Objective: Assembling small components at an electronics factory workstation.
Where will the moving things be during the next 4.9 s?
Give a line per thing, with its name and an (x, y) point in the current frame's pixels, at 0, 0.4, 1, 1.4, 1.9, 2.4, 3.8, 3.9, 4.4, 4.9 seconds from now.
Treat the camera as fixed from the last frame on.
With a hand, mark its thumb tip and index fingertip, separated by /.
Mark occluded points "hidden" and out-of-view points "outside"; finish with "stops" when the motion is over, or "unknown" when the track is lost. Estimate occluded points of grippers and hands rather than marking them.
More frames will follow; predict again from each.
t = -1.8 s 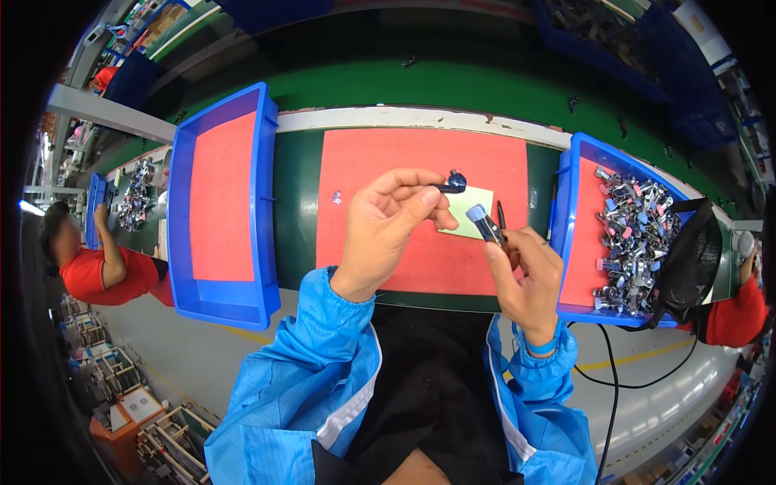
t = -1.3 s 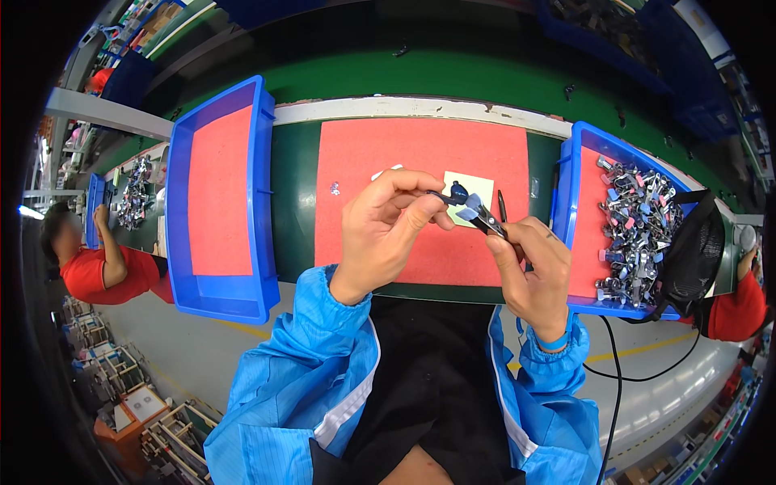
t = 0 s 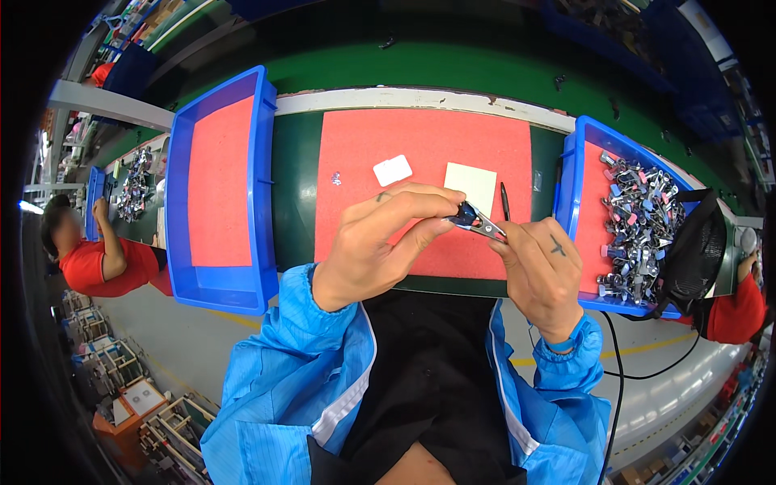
dark blue earbud: (463, 215) (469, 214) (483, 227) (455, 218) (184, 162) (178, 141) hidden hidden hidden hidden
metal clip with blue tips: (484, 226) (487, 223) (495, 240) (448, 221) (185, 172) (181, 143) hidden hidden hidden hidden
dark blue earbud: (387, 42) (387, 42) (387, 42) (387, 42) (387, 42) (387, 42) hidden hidden hidden (302, 119)
left hand: (444, 225)/(451, 209) (453, 225)/(460, 208) (468, 241)/(472, 219) (432, 253)/(426, 215) (209, 170)/(203, 166) (196, 138)/(188, 143) (344, 47)/(333, 36) (344, 44)/(334, 33) (317, 45)/(314, 40) (323, 132)/(327, 90)
right hand: (498, 243)/(504, 229) (492, 240)/(502, 213) (481, 242)/(488, 218) (435, 237)/(451, 213) outside (174, 397)/outside (704, 313)/(607, 320) (719, 306)/(656, 308) (725, 328)/(698, 314) (690, 329)/(658, 303)

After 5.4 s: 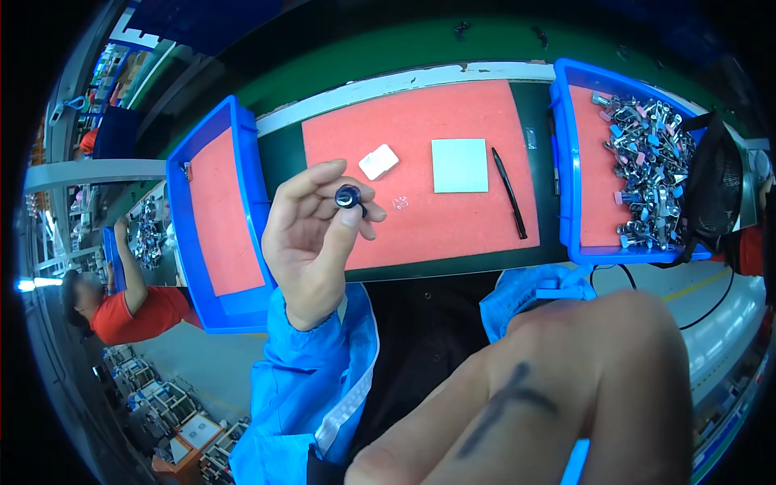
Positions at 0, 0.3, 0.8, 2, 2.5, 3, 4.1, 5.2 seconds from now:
dark blue earbud: (349, 198) (334, 170) (402, 152) (426, 145) (427, 164) (431, 168) hidden (377, 163)
left hand: (341, 206)/(332, 171) (327, 174)/(314, 140) (383, 169)/(378, 149) (409, 174)/(399, 145) (407, 182)/(407, 161) (411, 183)/(412, 166) (369, 168)/(375, 159) outside
right hand: (572, 296)/(501, 260) (449, 217)/(419, 184) (399, 162)/(389, 143) (419, 157)/(416, 134) (425, 170)/(414, 150) unknown

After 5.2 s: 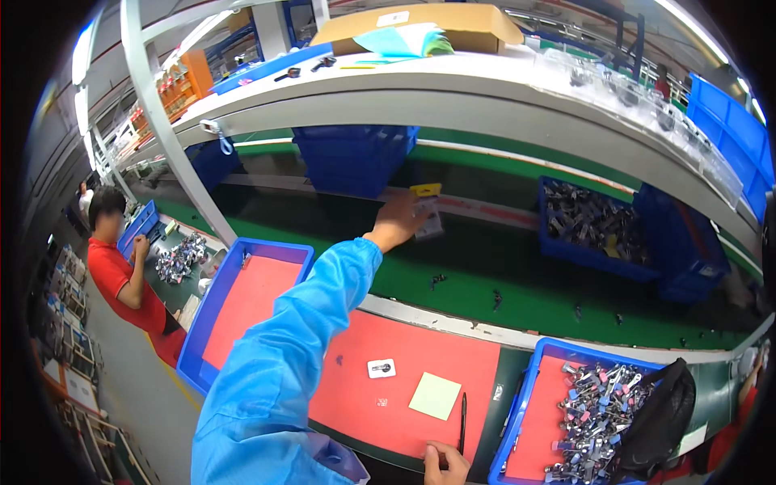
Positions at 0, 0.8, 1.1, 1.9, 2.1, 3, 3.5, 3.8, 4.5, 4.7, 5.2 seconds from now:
clear packet with yellow header: (427, 211) (246, 58) (210, 77) (219, 84) (220, 85) (209, 100) hidden hidden hidden hidden hidden
dark blue earbud: (436, 280) (436, 280) (436, 280) (436, 280) (436, 280) (436, 280) (436, 280) (424, 304) (395, 359) (388, 403) (401, 405)
left hand: (421, 215)/(415, 204) (216, 81)/(210, 63) (212, 75)/(201, 74) (217, 97)/(213, 97) (219, 100)/(214, 98) (214, 65)/(214, 64) (356, 329)/(367, 308) (395, 266)/(388, 256) (397, 361)/(398, 349) (386, 403)/(388, 389) (389, 406)/(394, 395)
right hand: (424, 449)/(430, 444) (421, 439)/(421, 434) (425, 438)/(426, 433) (420, 439)/(426, 435) (420, 439)/(427, 435) (424, 438)/(426, 438) (413, 440)/(416, 437) (405, 441)/(406, 438) (409, 441)/(410, 435) (407, 429)/(409, 418) (398, 413)/(403, 399)

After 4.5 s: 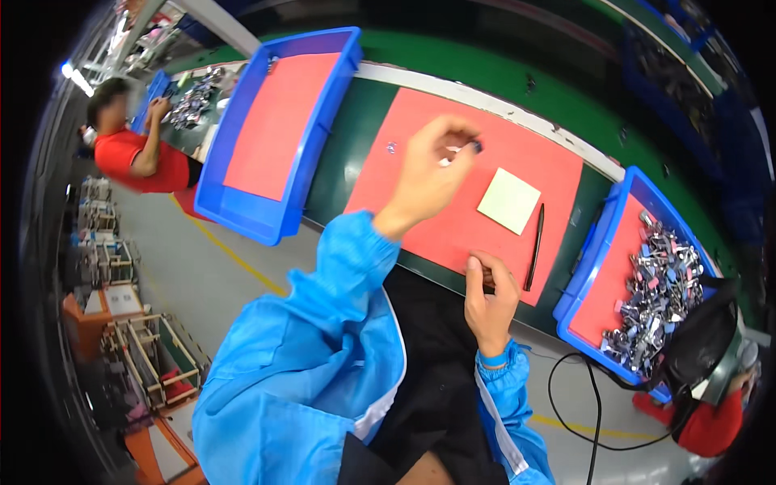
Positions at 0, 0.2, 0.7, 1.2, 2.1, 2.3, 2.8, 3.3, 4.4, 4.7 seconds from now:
dark blue earbud: (474, 145) (461, 200) (474, 200) (485, 210) (486, 220) (484, 223) (486, 229) (488, 235) (463, 177) (463, 177)
left hand: (476, 148)/(479, 134) (458, 203)/(462, 184) (460, 209)/(470, 192) (472, 222)/(482, 212) (471, 227)/(480, 216) (473, 230)/(481, 220) (484, 243)/(492, 234) (474, 237)/(484, 225) (433, 172)/(446, 157) (440, 161)/(445, 154)
right hand: (475, 262)/(476, 254) (480, 241)/(483, 228) (472, 218)/(478, 201) (485, 224)/(494, 210) (489, 235)/(491, 220) (489, 238)/(489, 225) (500, 246)/(498, 237) (489, 245)/(487, 234) (577, 297)/(578, 283) (632, 319)/(637, 308)

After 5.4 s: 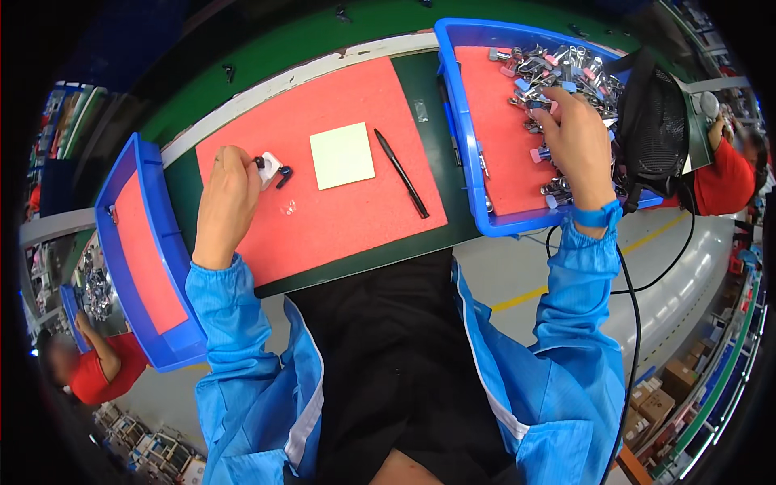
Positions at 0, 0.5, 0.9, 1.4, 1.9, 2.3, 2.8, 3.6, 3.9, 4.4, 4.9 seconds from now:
dark blue earbud: (258, 162) (293, 177) (317, 140) (355, 163) (348, 176) (358, 189) (351, 177) (370, 194) (356, 204) (359, 210) (300, 212)
metal clip with pink tips: hidden hidden (399, 179) (387, 216) (401, 185) (397, 194) (396, 177) (403, 196) (380, 200) (383, 202) (318, 212)
left hand: (252, 167)/(245, 165) (285, 184)/(278, 176) (299, 167)/(292, 147) (338, 186)/(327, 157) (336, 195)/(327, 160) (344, 205)/(340, 167) (334, 199)/(330, 171) (342, 214)/(342, 192) (344, 230)/(345, 209) (351, 243)/(350, 217) (324, 264)/(274, 240)
right hand: (541, 110)/(549, 95) (521, 95)/(532, 92) (427, 161)/(410, 155) (373, 235)/(377, 217) (399, 204)/(414, 194) (400, 203)/(410, 197) (391, 205)/(401, 189) (359, 212)/(357, 181) (360, 225)/(359, 194) (366, 237)/(365, 205) (281, 247)/(293, 214)

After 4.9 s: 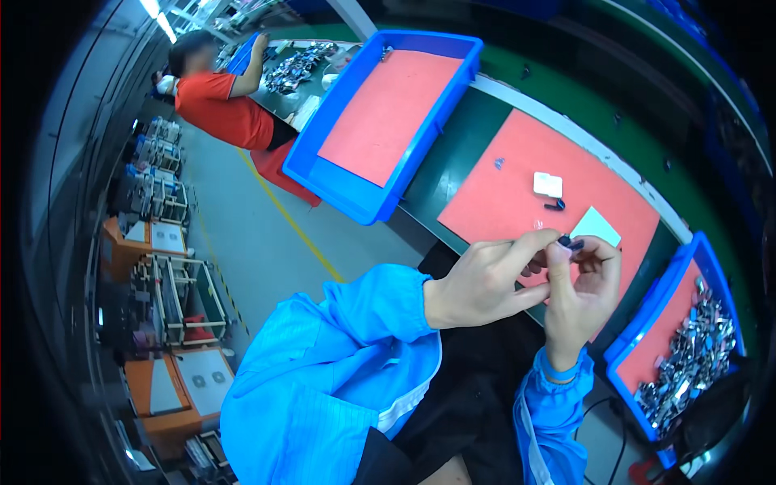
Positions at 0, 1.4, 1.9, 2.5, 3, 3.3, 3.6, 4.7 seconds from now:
dark blue earbud: (567, 244) hidden (396, 52) stops
metal clip with pink tips: (560, 252) hidden (395, 57) stops
left hand: (548, 285)/(556, 241) (395, 38)/(378, 34) (432, 1)/outside (518, 176)/(520, 161) (545, 204)/(549, 191) (557, 211)/(563, 200) (552, 211)/(561, 202) (552, 185)/(547, 178)
right hand: (551, 249)/(576, 244) outside/(569, 474) outside (696, 463)/(678, 464) unknown

